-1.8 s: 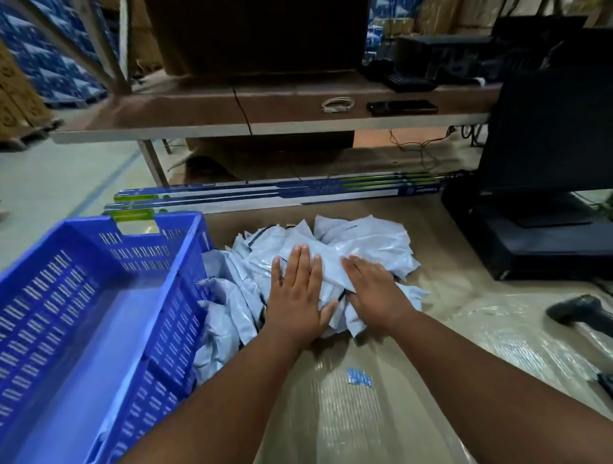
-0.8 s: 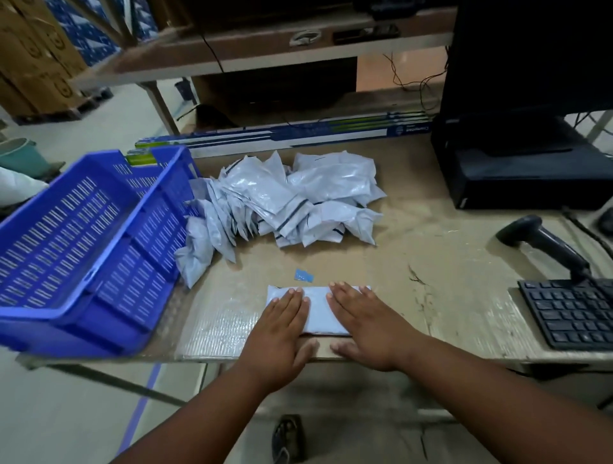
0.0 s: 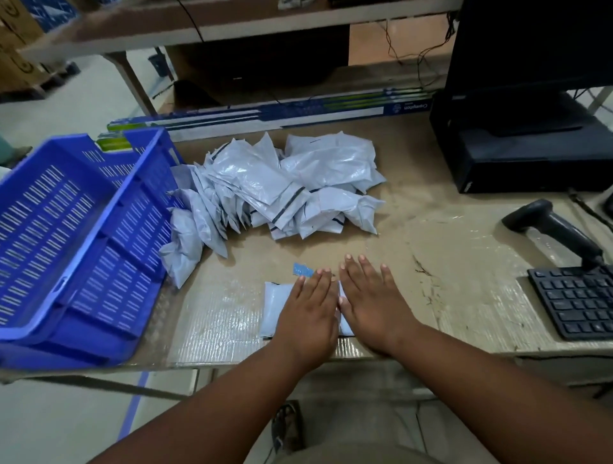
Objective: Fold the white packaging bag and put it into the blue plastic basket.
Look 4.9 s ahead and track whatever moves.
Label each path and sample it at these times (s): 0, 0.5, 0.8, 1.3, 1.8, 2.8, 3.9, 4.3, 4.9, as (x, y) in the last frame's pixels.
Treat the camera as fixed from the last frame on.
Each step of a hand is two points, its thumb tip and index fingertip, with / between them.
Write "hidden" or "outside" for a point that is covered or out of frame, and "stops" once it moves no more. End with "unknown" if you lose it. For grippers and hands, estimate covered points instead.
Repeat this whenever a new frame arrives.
white packaging bag: (311, 309) (285, 301) (318, 310) (317, 307) (325, 309) (328, 308) (318, 306) (312, 310) (107, 216)
left hand: (333, 308)/(334, 280) (316, 305)/(324, 266) (308, 302)/(302, 271) (277, 308)/(271, 276) (283, 340)/(280, 303) (310, 315)/(309, 284) (297, 317)/(289, 273) (295, 310)/(285, 297) (89, 194)/(75, 191)
right hand: (343, 296)/(344, 266) (325, 294)/(328, 267) (321, 295)/(330, 266) (291, 307)/(293, 271) (294, 333)/(293, 292) (313, 312)/(313, 281) (345, 317)/(348, 276) (344, 301)/(332, 279) (129, 171)/(111, 170)

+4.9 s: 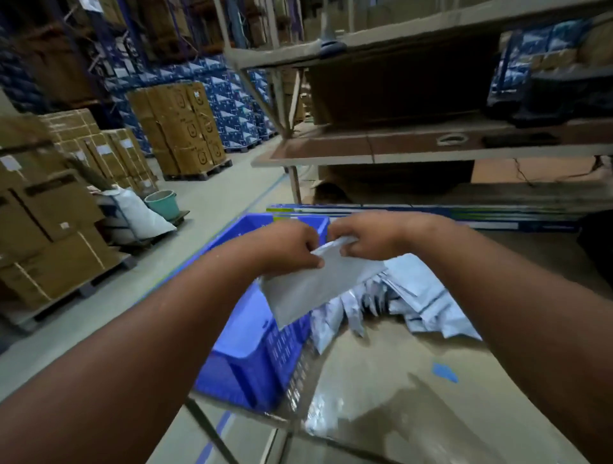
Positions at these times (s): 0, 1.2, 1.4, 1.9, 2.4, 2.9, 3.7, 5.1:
white packaging bag: (321, 279) (251, 266) (250, 266) stops
white packaging bag: (400, 264) (400, 264) (400, 264) (399, 262) (397, 260) (393, 267) (459, 416) (452, 422)
left hand: (320, 262)/(311, 258) (246, 249)/(245, 249) (243, 250)/(247, 250) (302, 240)/(293, 235) (387, 281)/(387, 274) (376, 288)/(378, 282) (430, 429)/(441, 399) (432, 405)/(424, 372)
right hand: (346, 251)/(334, 247) (268, 277)/(267, 277) (265, 276)/(265, 275) (306, 257)/(301, 254) (411, 297)/(420, 277) (407, 284)/(417, 267) outside/(492, 426) (442, 406)/(437, 376)

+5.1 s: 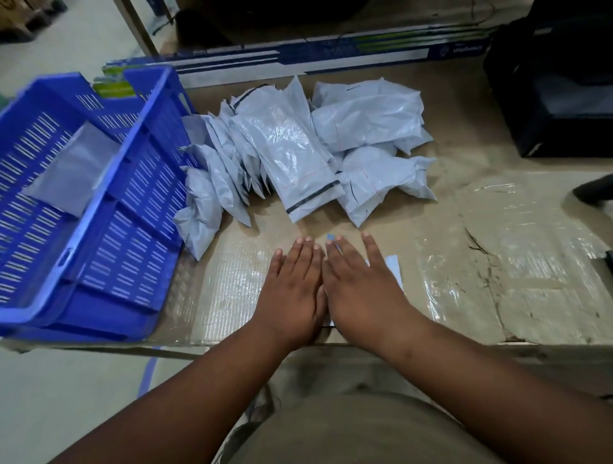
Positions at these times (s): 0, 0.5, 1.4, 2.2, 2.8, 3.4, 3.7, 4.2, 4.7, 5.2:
white packaging bag: (345, 289) (343, 291) (353, 290) (345, 286) (343, 287) (346, 287) (348, 285) (343, 286) (347, 290) (222, 213)
left hand: (323, 282)/(317, 250) (324, 282)/(317, 250) (345, 280)/(337, 246) (347, 338)/(348, 283) (326, 335)/(316, 279) (333, 294)/(324, 255) (307, 293)/(293, 252) (329, 305)/(308, 256) (341, 288)/(323, 274) (208, 182)/(174, 178)
right hand: (329, 285)/(328, 252) (334, 290)/(330, 250) (356, 276)/(361, 243) (365, 324)/(358, 275) (336, 307)/(330, 271) (345, 312)/(357, 257) (387, 288)/(397, 241) (374, 296)/(375, 249) (364, 281)/(362, 257) (231, 146)/(205, 147)

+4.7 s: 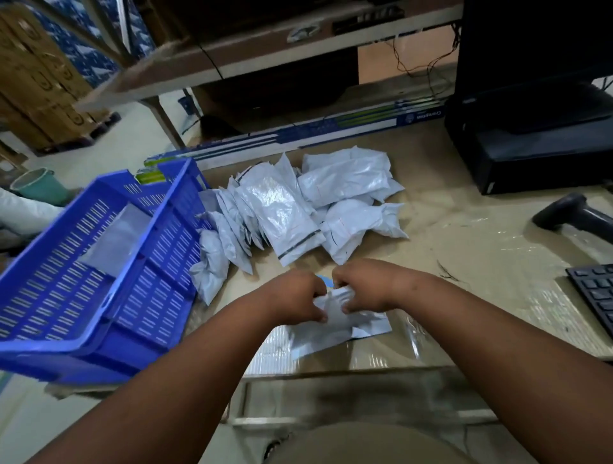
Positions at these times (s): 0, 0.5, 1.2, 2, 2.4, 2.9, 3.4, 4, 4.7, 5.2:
white packaging bag: (335, 323) (219, 260) (117, 227) (133, 233) (124, 233) stops
white packaging bag: (280, 210) hidden hidden hidden hidden (271, 205) (267, 214) (333, 302) (330, 310) (338, 307)
left hand: (325, 319)/(307, 307) (209, 236)/(185, 236) (98, 221)/(86, 217) (105, 223)/(110, 219) (148, 189)/(142, 187) (246, 202)/(240, 203) (240, 210)/(231, 218) (291, 272)/(286, 266) (290, 307)/(280, 277) (296, 323)/(293, 292)
right hand: (344, 311)/(341, 291) (224, 210)/(207, 213) (130, 202)/(108, 196) (134, 208)/(132, 210) (150, 181)/(146, 181) (263, 218)/(287, 197) (284, 206)/(293, 188) (342, 282)/(337, 281) (359, 277)/(356, 266) (300, 320)/(301, 289)

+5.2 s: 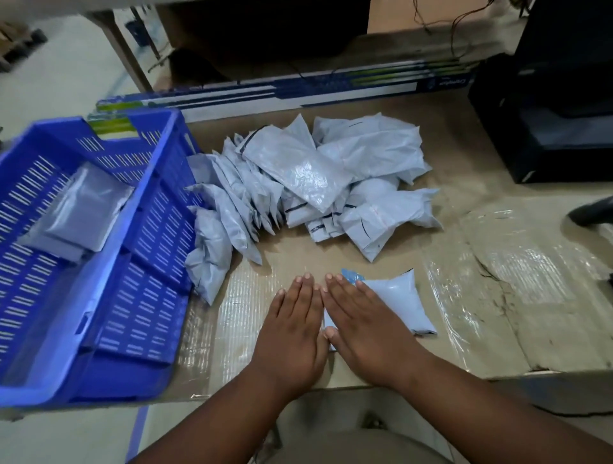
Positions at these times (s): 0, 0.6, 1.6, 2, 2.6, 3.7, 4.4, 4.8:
white packaging bag: (369, 308) (351, 313) (372, 315) (372, 318) (363, 314) (356, 318) (358, 319) (364, 321)
left hand: (323, 328)/(315, 289) (320, 328)/(312, 287) (341, 322)/(329, 283) (353, 339)/(338, 294) (365, 353)/(363, 304) (329, 326)/(313, 288) (331, 342)/(305, 295) (353, 334)/(343, 258)
right hand: (330, 325)/(327, 287) (356, 317)/(356, 278) (393, 315)/(393, 273) (402, 326)/(396, 279) (384, 343)/(374, 293) (377, 317)/(377, 275) (392, 311)/(386, 270) (383, 312)/(373, 266)

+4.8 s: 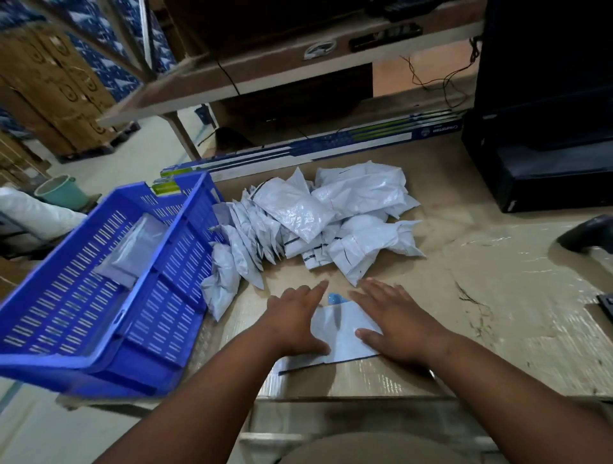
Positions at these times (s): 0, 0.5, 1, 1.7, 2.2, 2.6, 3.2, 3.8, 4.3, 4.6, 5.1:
white packaging bag: (335, 334) (308, 324) (137, 249) (137, 255) (134, 248) stops
white packaging bag: (293, 208) (293, 208) hidden hidden hidden hidden (281, 206) (284, 207) (327, 304) (325, 306) (320, 332)
left hand: (330, 349)/(325, 281) (300, 303)/(293, 296) (134, 225)/(102, 235) (108, 264)/(102, 259) (99, 258)/(104, 251) (116, 234)/(110, 232) (252, 230)/(236, 232) (260, 218)/(256, 216) (286, 323)/(298, 296) (275, 323)/(286, 299) (261, 306)/(261, 299)
right hand: (356, 328)/(350, 287) (322, 295)/(315, 284) (150, 196)/(149, 197) (153, 222)/(154, 225) (146, 218)/(139, 218) (146, 205)/(147, 201) (292, 216)/(302, 200) (320, 196)/(311, 195) (372, 334)/(343, 305) (380, 333)/(350, 304) (375, 305)/(367, 295)

